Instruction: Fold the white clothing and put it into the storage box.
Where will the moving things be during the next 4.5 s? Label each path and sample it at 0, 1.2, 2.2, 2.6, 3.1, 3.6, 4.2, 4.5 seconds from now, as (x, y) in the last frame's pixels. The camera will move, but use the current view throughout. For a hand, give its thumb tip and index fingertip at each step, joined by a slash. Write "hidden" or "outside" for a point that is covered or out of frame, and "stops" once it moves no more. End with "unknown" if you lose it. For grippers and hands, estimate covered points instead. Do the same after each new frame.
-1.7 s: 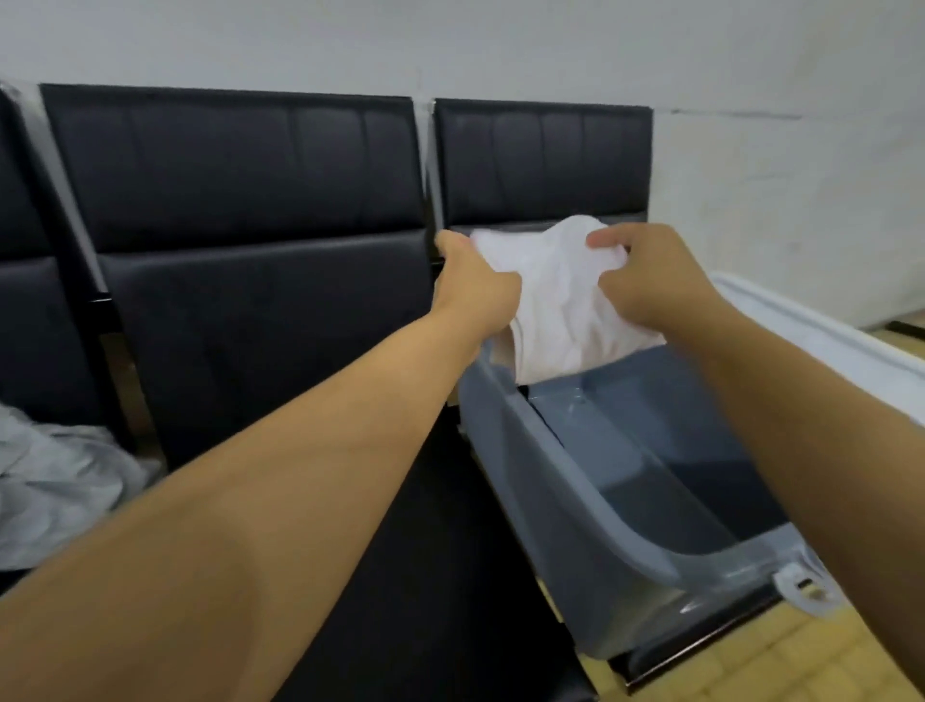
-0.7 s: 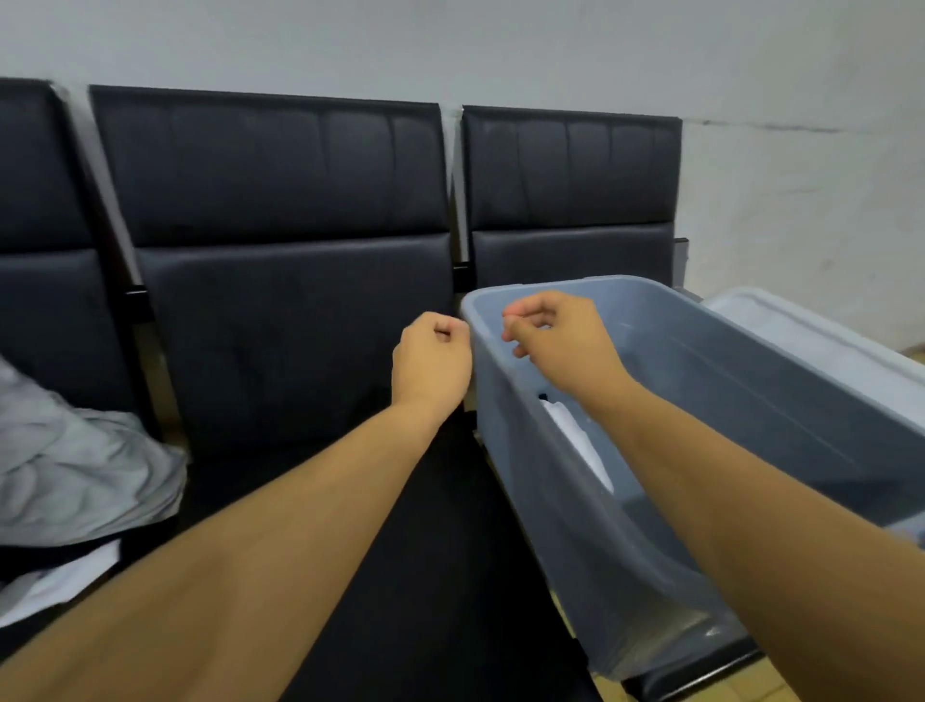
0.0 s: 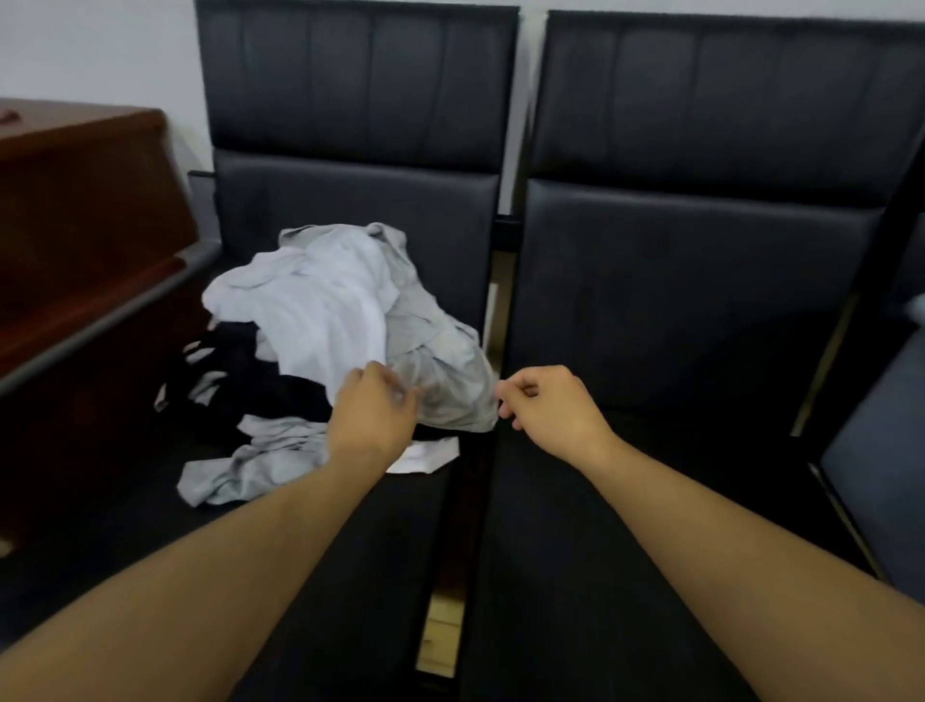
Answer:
white tank top: (315, 307) (419, 269) (775, 320) (809, 321) (736, 481) (663, 463) (709, 451) (707, 503)
left hand: (415, 386)/(396, 384) (459, 286)/(434, 213) (729, 207)/(682, 339) (804, 466)/(712, 336) (571, 382)/(584, 394) (387, 342)/(412, 339) (436, 312)/(465, 291) (509, 293)/(504, 306)
right hand: (500, 383)/(492, 403) (540, 215)/(506, 209) unknown

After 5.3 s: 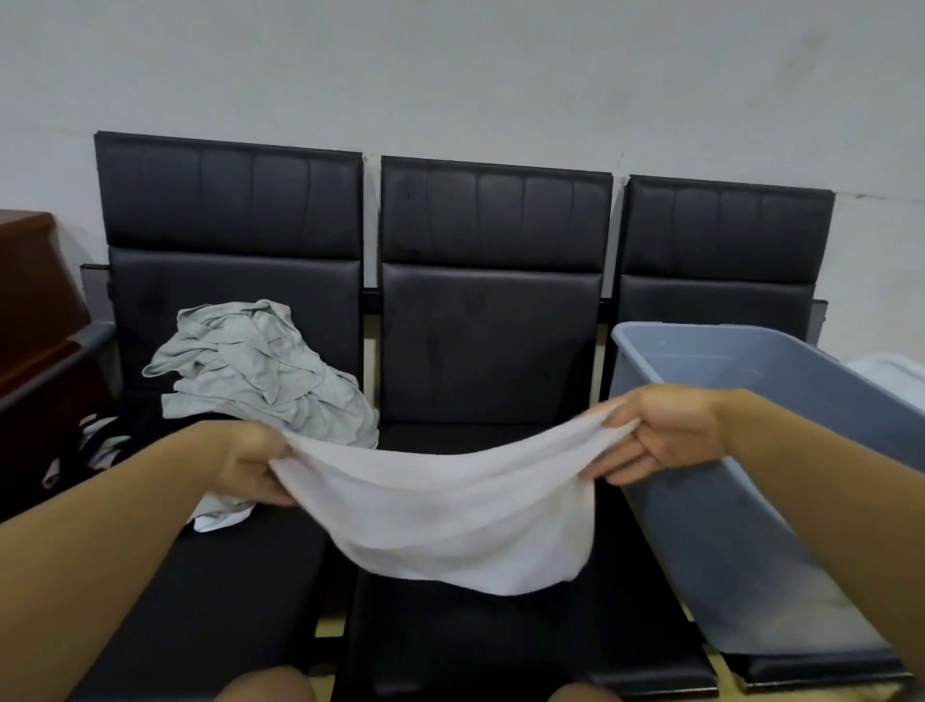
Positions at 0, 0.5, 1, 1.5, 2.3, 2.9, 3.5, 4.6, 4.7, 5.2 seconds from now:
white tank top: (460, 510) (455, 309) (458, 417) (462, 574) (461, 533) (451, 555) (458, 533) (464, 555) stops
left hand: (290, 466)/(300, 466) (353, 232)/(353, 200) (323, 390)/(360, 378) (251, 566)/(288, 572) (343, 451)/(343, 476) (351, 447)/(353, 477) (348, 432)/(343, 449) (420, 540)/(443, 521) (415, 536)/(440, 517) (408, 527)/(372, 521)
right hand: (608, 431)/(571, 438) (591, 225)/(577, 180) (597, 371)/(577, 364) (683, 593)/(631, 593) (584, 481)/(570, 486) (586, 457)/(573, 472) (577, 440)/(587, 450) (484, 516)/(505, 495) (481, 522)/(508, 501) (508, 516)/(549, 530)

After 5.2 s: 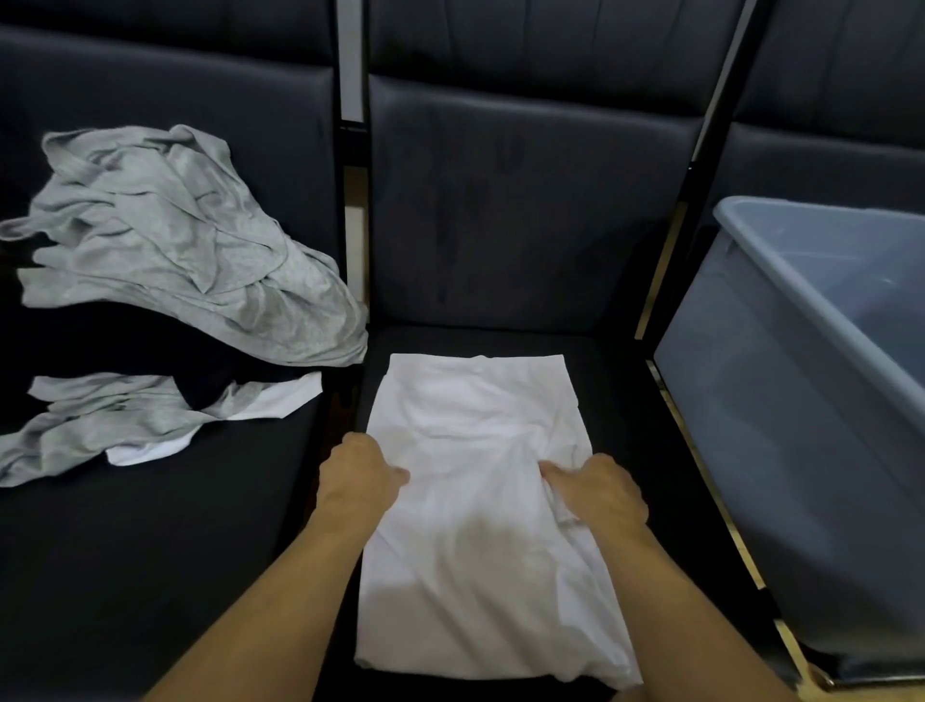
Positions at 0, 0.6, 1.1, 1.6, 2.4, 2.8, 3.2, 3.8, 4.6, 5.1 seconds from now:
white tank top: (480, 510) (490, 505) (497, 464) (474, 512) (465, 508) (462, 506) (466, 493) (467, 468) (472, 493) (478, 506)
left hand: (405, 470)/(357, 458) (412, 426)/(400, 461) (403, 399)/(394, 358) (376, 451)/(357, 434) (418, 473)/(407, 454) (427, 486)/(390, 484) (439, 428)/(421, 463) (408, 410)/(400, 404) (445, 496)/(441, 512) (466, 475)/(429, 473)
right hand: (537, 459)/(585, 475) (566, 418)/(565, 427) (573, 419)/(594, 386) (558, 468)/(588, 442) (513, 484)/(515, 488) (491, 483)/(527, 488) (503, 452)/(515, 468) (503, 437)/(525, 413) (500, 481)/(496, 477) (483, 478)/(515, 488)

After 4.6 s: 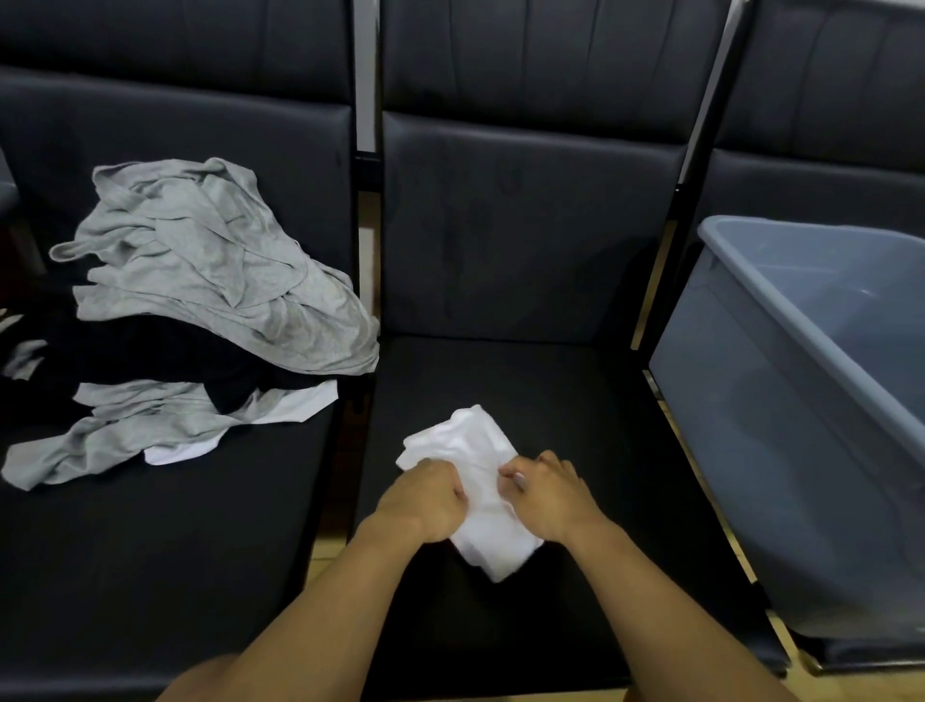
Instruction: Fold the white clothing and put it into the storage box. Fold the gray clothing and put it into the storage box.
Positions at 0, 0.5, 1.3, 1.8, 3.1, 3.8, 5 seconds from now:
white tank top: (480, 489) (485, 503) (915, 244) (875, 326) hidden hidden hidden
gray tank top: (220, 268) (220, 268) (220, 268) (220, 268) (220, 268) (219, 274) (517, 346)
left hand: (455, 491)/(451, 506) (474, 474)/(439, 473) (898, 202)/(881, 174) (848, 281)/(849, 279) (255, 295)/(265, 317) (145, 294)/(144, 286) outside
right hand: (506, 478)/(502, 476) (490, 476)/(519, 486) outside outside/(902, 283) (324, 294)/(322, 325) (262, 331)/(267, 340) (548, 73)/(599, 161)

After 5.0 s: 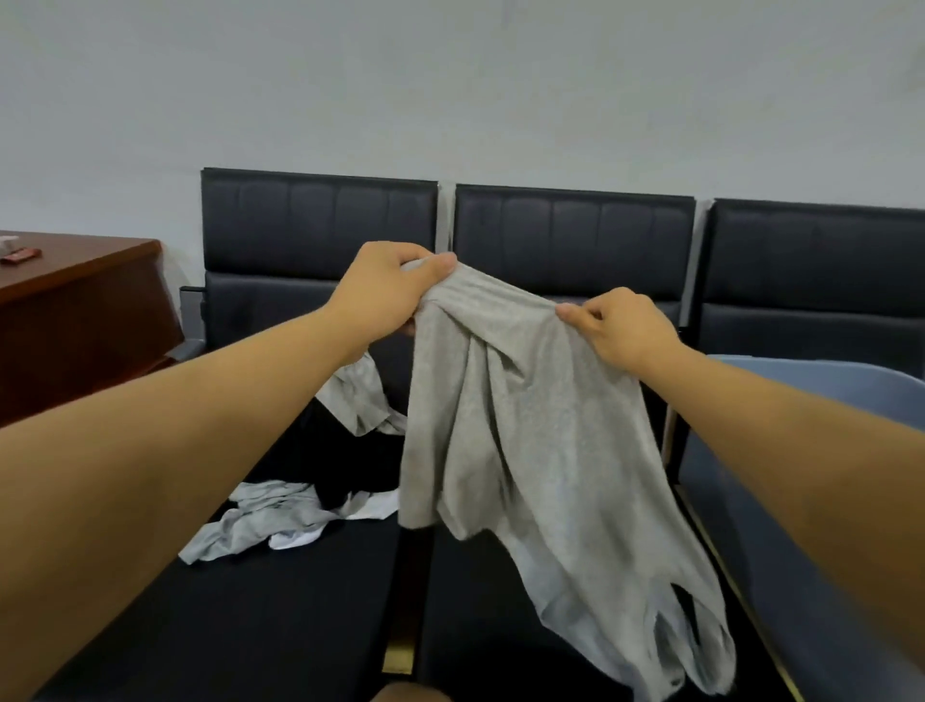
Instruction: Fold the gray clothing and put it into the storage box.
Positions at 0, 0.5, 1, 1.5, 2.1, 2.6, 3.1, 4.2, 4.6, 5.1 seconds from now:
gray tank top: (549, 456) (490, 476) (497, 418) (499, 456) (511, 454) (521, 477) (531, 518) (545, 337) (552, 334) (533, 591)
left hand: (448, 253)/(452, 280) (508, 271)/(535, 271) (434, 232)/(461, 231) (424, 334)/(414, 336) (449, 324)/(434, 331) (422, 386)/(415, 352) (442, 458)/(417, 458) (456, 202)/(464, 208) (460, 197)/(463, 219) (441, 553)/(434, 573)
right hand: (558, 303)/(592, 344) (481, 380)/(508, 372) (539, 411)/(559, 416) (625, 397)/(632, 409) (650, 360)/(709, 400) (682, 461)/(727, 446) (814, 551)/(798, 528) (792, 214)/(752, 213) (827, 245)/(797, 264) (743, 601)/(751, 602)

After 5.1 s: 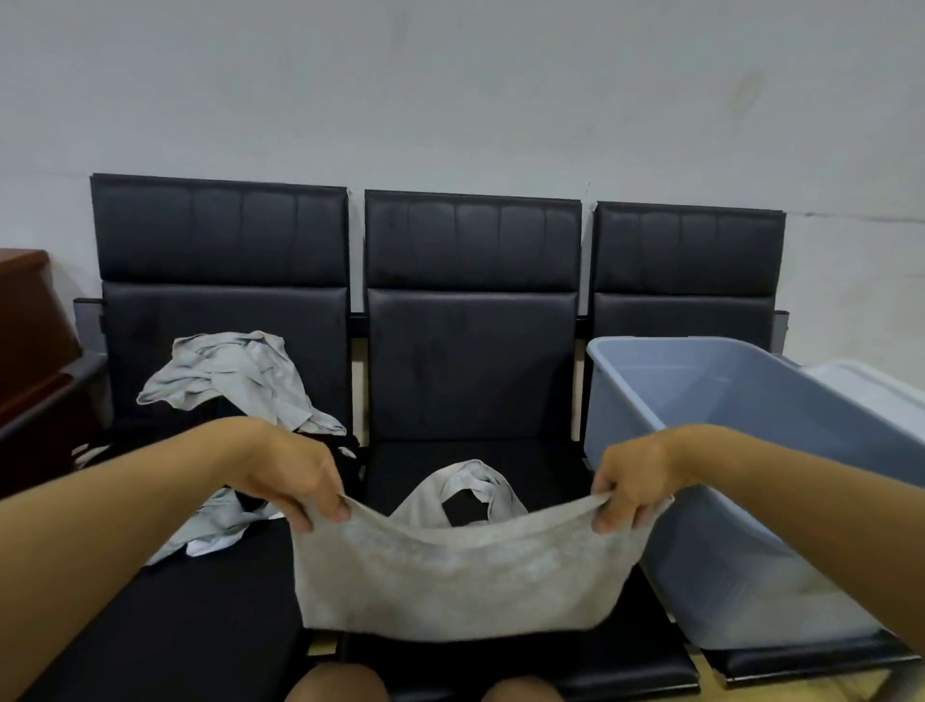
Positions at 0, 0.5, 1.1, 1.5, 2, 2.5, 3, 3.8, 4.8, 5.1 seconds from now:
gray tank top: (465, 567) (453, 539) (454, 560) (456, 544) (453, 550) (456, 551) (455, 515) (452, 555) (448, 564) (447, 565)
left hand: (342, 521)/(334, 539) (380, 456)/(350, 469) (399, 469)/(387, 456) (476, 570)/(479, 550) (414, 529)/(426, 520) (396, 525)/(380, 546) (378, 460)/(388, 469) (384, 513)/(365, 495) (422, 538)/(389, 543) (425, 537)/(406, 551)
right hand: (598, 528)/(608, 530) (527, 459)/(559, 465) (510, 453)/(526, 449) (456, 501)/(446, 480) (484, 510)/(499, 502) (502, 520)/(525, 538) (519, 466)/(515, 469) (508, 514)/(524, 500) (469, 537)/(502, 545) (464, 545)/(488, 558)

